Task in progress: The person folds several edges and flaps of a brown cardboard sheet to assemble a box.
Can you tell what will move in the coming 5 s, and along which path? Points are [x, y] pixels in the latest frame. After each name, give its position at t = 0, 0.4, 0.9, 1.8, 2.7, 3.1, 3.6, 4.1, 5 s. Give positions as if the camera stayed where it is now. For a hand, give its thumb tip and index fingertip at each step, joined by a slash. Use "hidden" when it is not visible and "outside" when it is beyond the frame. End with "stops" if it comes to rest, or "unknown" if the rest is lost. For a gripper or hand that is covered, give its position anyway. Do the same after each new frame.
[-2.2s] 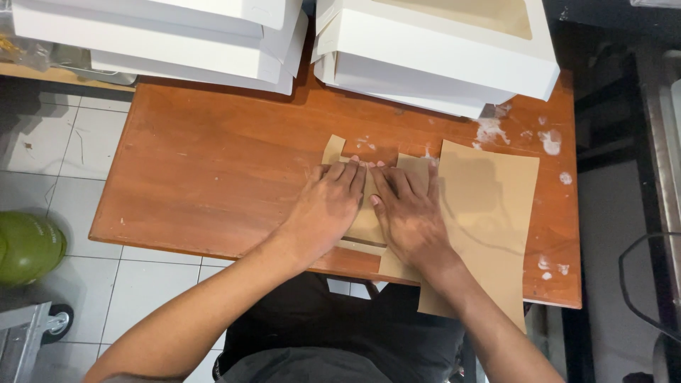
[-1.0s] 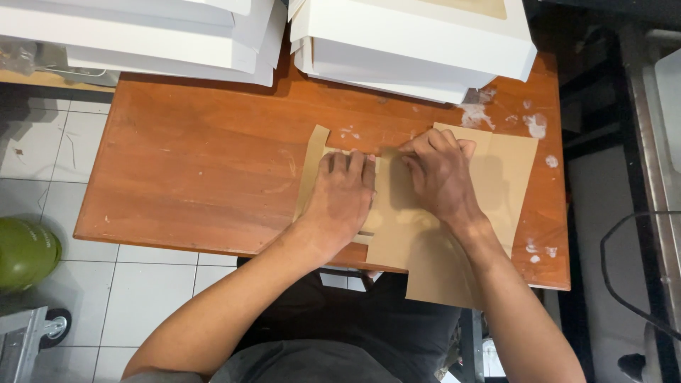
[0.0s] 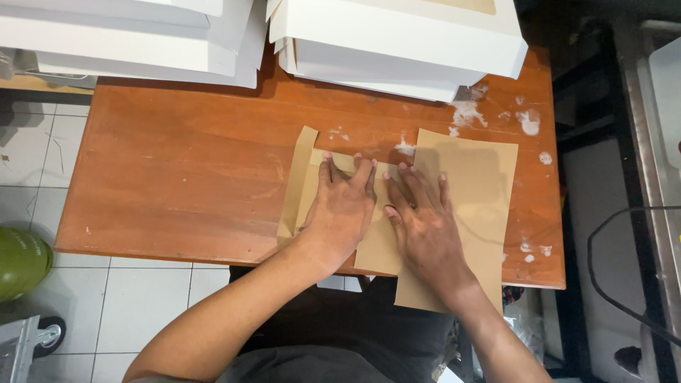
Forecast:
brown cardboard box sheet: [405, 215] [405, 218] [391, 237] [347, 226] [343, 230] [343, 212] [335, 208] [339, 207] [332, 211]
left hand: [357, 203]/[367, 169] [356, 204]/[365, 169] [344, 246]/[360, 216] [348, 210]/[354, 169] [363, 196]/[359, 184] [352, 171]/[357, 173] [351, 188]/[356, 177] [360, 259]/[350, 256] [349, 281]/[357, 251]
right hand: [385, 208]/[386, 176] [384, 204]/[391, 172] [376, 191]/[390, 171] [362, 306]/[355, 272] [390, 196]/[391, 187] [390, 170]/[379, 169] [366, 203]/[372, 177] [367, 202]/[371, 178] [433, 203]/[436, 167]

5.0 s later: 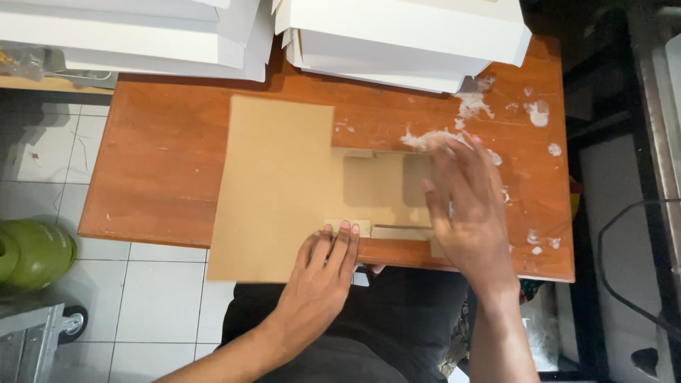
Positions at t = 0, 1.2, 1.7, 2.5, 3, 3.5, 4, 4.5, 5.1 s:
brown cardboard box sheet: [332, 193] [349, 212] [350, 211] [351, 217] [348, 209] [348, 218] stops
left hand: [348, 262]/[355, 231] [351, 147]/[367, 128] [346, 163]/[373, 139] [335, 162]/[345, 141] [324, 153]/[329, 146] [331, 159]/[343, 146] [314, 144]/[348, 136] [345, 173]/[356, 165] [344, 169]/[355, 165]
right hand: [428, 181]/[429, 145] [399, 200]/[420, 182] [399, 201]/[414, 193] [388, 200]/[427, 179] [399, 188]/[399, 171] [401, 170]/[396, 162] [409, 176]/[384, 170] [420, 171]/[397, 142] [382, 167]/[375, 168]

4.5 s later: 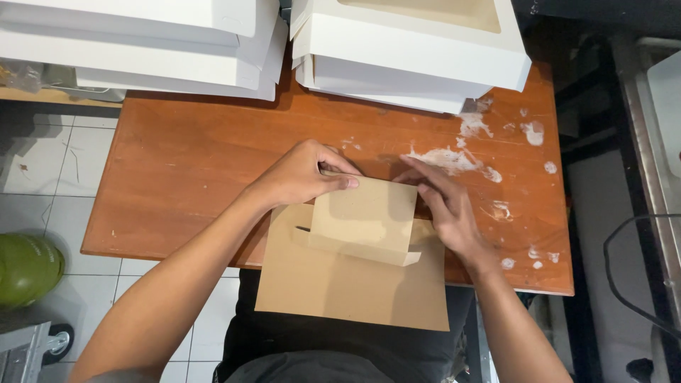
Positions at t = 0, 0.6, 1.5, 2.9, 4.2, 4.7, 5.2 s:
brown cardboard box sheet: [358, 234] [357, 236] [358, 234] [352, 204] [350, 198] stops
left hand: [353, 188]/[363, 180] [352, 184]/[362, 181] [350, 175]/[318, 191] [324, 153]/[288, 152] [373, 239]/[374, 206] [356, 230]/[366, 207] [365, 244]/[375, 217]
right hand: [424, 186]/[402, 158] [388, 182]/[381, 183] [398, 179]/[391, 191] [405, 245]/[457, 209] [383, 248]/[405, 212] [362, 249]/[365, 218] [381, 233]/[392, 199]

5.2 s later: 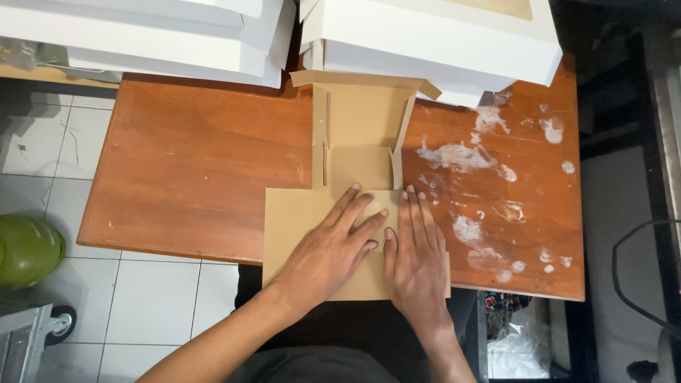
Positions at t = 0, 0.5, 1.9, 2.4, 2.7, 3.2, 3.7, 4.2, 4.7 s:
left hand: [372, 243]/[384, 215] [271, 234]/[248, 211] [270, 251]/[277, 252] [245, 251]/[268, 243] [253, 245]/[268, 216] [324, 256]/[326, 205] [339, 253]/[343, 217] [313, 234]/[335, 221] [320, 234]/[319, 200]
right hand: [390, 232]/[403, 196] [388, 235]/[403, 195] [381, 247]/[401, 213] [379, 247]/[399, 213] [380, 247]/[400, 213] [379, 249]/[399, 215] [380, 249]/[400, 213] [387, 250]/[398, 215] [387, 242]/[402, 203]

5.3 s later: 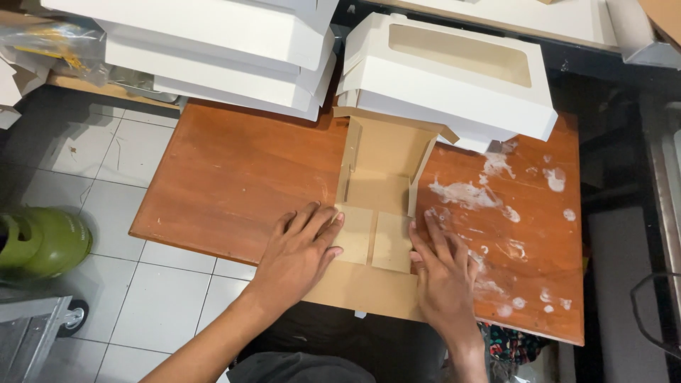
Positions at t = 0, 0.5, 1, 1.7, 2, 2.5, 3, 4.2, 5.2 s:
brown cardboard box sheet: [376, 211] [377, 211] [376, 211] [374, 212] [377, 210] [374, 210] [378, 205] [379, 191] [383, 189]
left hand: [338, 251]/[337, 220] [341, 247]/[342, 220] [330, 256]/[336, 227] [346, 242]/[330, 238] [337, 248]/[337, 233] [335, 250]/[340, 231] [366, 265]/[385, 245] [393, 285]/[394, 227] [387, 257]/[402, 224]
right hand: [416, 259]/[410, 226] [410, 253]/[419, 222] [411, 253]/[412, 231] [394, 256]/[410, 227] [394, 256]/[414, 223] [402, 261]/[404, 242] [404, 266]/[410, 234] [441, 293]/[470, 275] [393, 282]/[413, 246]

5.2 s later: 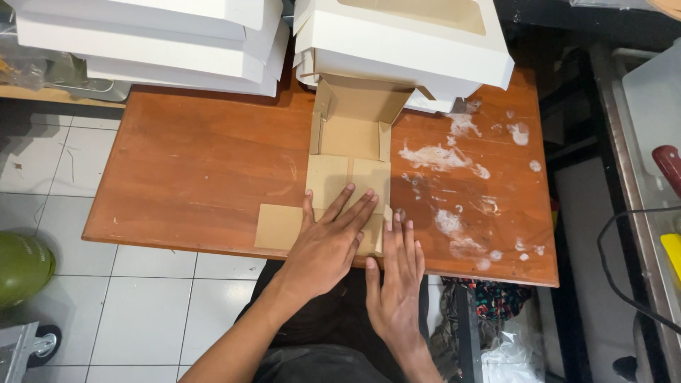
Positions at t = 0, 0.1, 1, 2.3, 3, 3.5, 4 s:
left hand: [363, 235]/[374, 200] [360, 234]/[374, 200] [357, 227]/[365, 207] [350, 227]/[377, 208] [360, 235]/[373, 224] [369, 261]/[382, 242] [330, 261]/[336, 240]
right hand: [372, 259]/[388, 221] [373, 259]/[399, 224] [371, 258]/[368, 250] [375, 267]/[378, 245] [372, 263]/[381, 252] [386, 267]/[382, 246] [379, 271]/[384, 240]

